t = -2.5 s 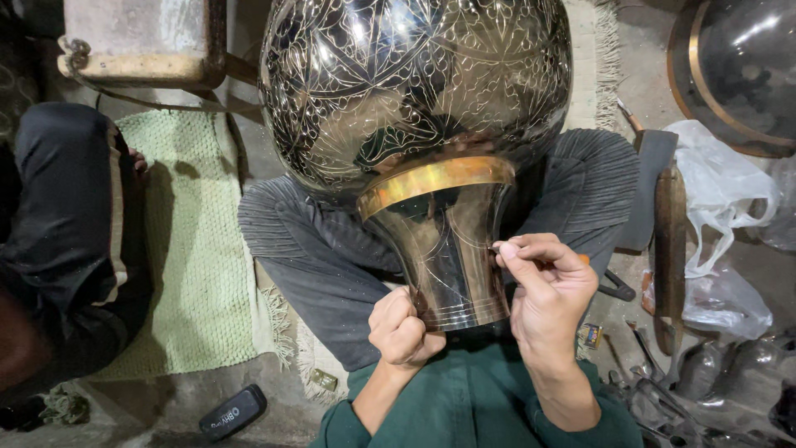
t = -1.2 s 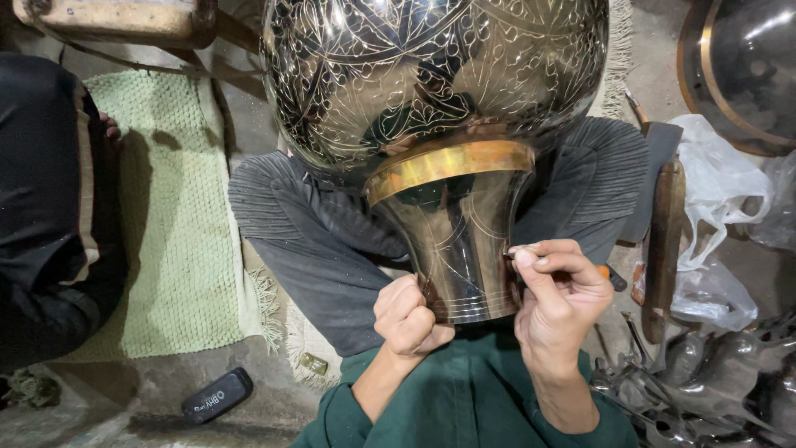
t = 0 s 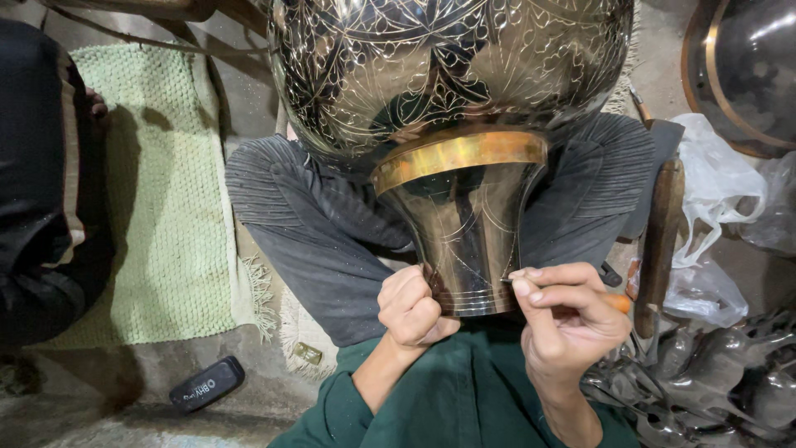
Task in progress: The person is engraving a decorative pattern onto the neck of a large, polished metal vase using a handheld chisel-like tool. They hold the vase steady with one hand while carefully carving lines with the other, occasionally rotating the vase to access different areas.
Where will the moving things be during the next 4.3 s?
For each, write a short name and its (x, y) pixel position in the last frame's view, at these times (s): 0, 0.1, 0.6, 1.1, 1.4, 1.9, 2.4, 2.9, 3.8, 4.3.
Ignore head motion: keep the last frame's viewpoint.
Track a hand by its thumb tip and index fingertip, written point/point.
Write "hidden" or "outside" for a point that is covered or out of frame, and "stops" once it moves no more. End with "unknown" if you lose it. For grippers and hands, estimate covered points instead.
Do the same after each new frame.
engraving chisel with an orange wooden handle: (572, 291) (572, 294) (576, 248) (516, 204) (513, 201) (512, 201) (517, 203) (522, 207) (523, 209) (534, 215)
left hand: (456, 293)/(421, 312) (455, 292)/(421, 311) (456, 295)/(420, 309) (461, 292)/(434, 304) (463, 293)/(436, 301) (464, 291)/(435, 302) (463, 291)/(437, 301) (462, 294)/(433, 301) (466, 301)/(429, 302) (455, 294)/(422, 303)
right hand: (520, 279)/(533, 296) (517, 284)/(530, 301) (537, 253)/(551, 258) (481, 229)/(468, 226) (478, 228)/(465, 225) (476, 228)/(467, 229) (479, 231)/(472, 235) (490, 235)/(482, 239) (496, 239)/(485, 245) (497, 244)/(501, 252)

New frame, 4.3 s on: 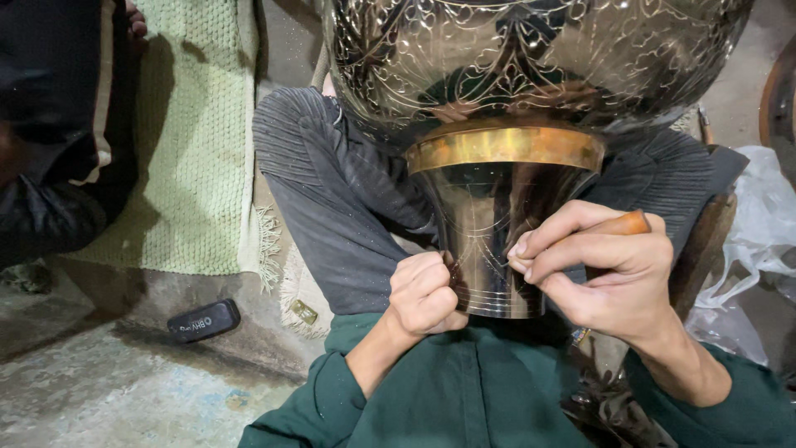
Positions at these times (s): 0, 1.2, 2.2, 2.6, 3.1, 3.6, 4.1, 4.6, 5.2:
engraving chisel with an orange wooden handle: (580, 239) (585, 245) (585, 247) (580, 248) (581, 246) (582, 249) (586, 253) (606, 256) (604, 266)
left hand: (469, 298)/(433, 301) (465, 285)/(431, 300) (466, 290)/(430, 302) (464, 289)/(431, 302) (472, 297)/(430, 301) (475, 305)/(428, 300) (473, 304)/(427, 300) (464, 283)/(434, 299) (486, 299)/(435, 304)
right hand: (529, 260)/(533, 270) (528, 260)/(539, 273) (530, 264)/(536, 275) (531, 266)/(529, 271) (529, 265)/(533, 275) (527, 268)/(537, 278) (536, 273)/(544, 285) (566, 249)/(586, 231) (567, 252)/(577, 248)

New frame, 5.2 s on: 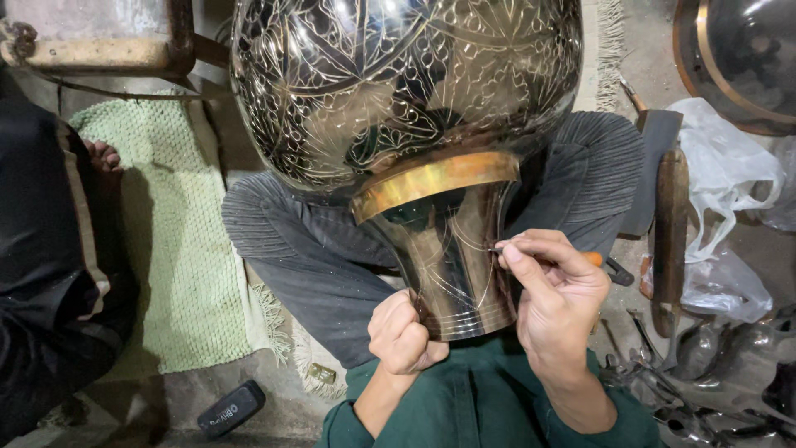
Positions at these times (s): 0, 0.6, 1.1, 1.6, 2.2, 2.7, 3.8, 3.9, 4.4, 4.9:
engraving chisel with an orange wooden handle: (547, 255) (549, 260) (550, 274) (551, 283) (553, 293) (553, 298) (550, 316) (551, 313) (554, 313) (658, 169)
left hand: (447, 322)/(412, 338) (462, 337)/(411, 336) (455, 351)/(412, 338) (456, 348)/(411, 341) (455, 357)/(413, 342) (452, 346)/(412, 342) (437, 323)/(412, 338) (438, 323)/(413, 338) (436, 322)/(412, 339) (408, 347)/(378, 353)
right hand: (512, 252)/(518, 246) (514, 259)/(522, 258) (512, 271)/(520, 273) (509, 277)/(520, 275) (510, 284)/(518, 286) (508, 288)/(518, 294) (501, 302)/(509, 310) (505, 298)/(509, 309) (503, 307)/(510, 311) (635, 157)/(640, 141)

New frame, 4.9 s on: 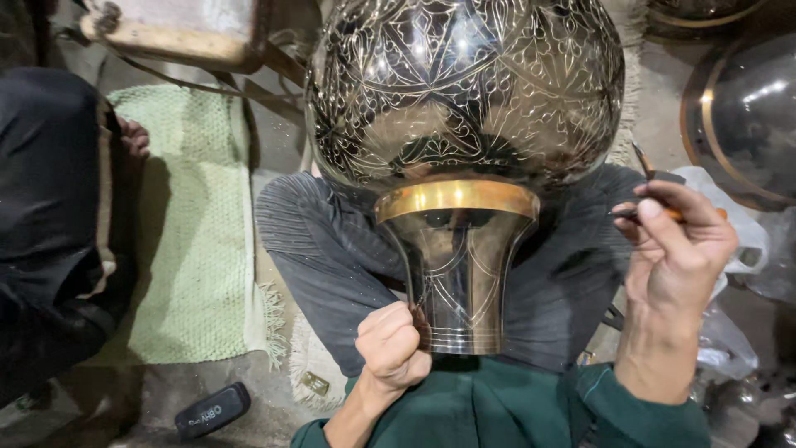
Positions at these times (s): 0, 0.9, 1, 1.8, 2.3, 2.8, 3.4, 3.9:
engraving chisel with an orange wooden handle: (668, 214) hidden hidden (655, 91) (549, 246) (513, 239) (518, 246) (518, 247)
left hand: (425, 347)/(399, 347) (315, 85)/(291, 38) (327, 81)/(304, 35) (316, 181)/(338, 154) (408, 310)/(401, 265) (434, 326)/(478, 287) (445, 345)/(474, 282) (448, 345)/(473, 282)
right hand: (648, 202)/(654, 189) (593, 111)/(562, 104) (607, 107)/(570, 97) (598, 70)/(618, 27) (503, 266)/(501, 232) (473, 264)/(462, 252) (480, 267)/(466, 257) (482, 268)/(468, 258)

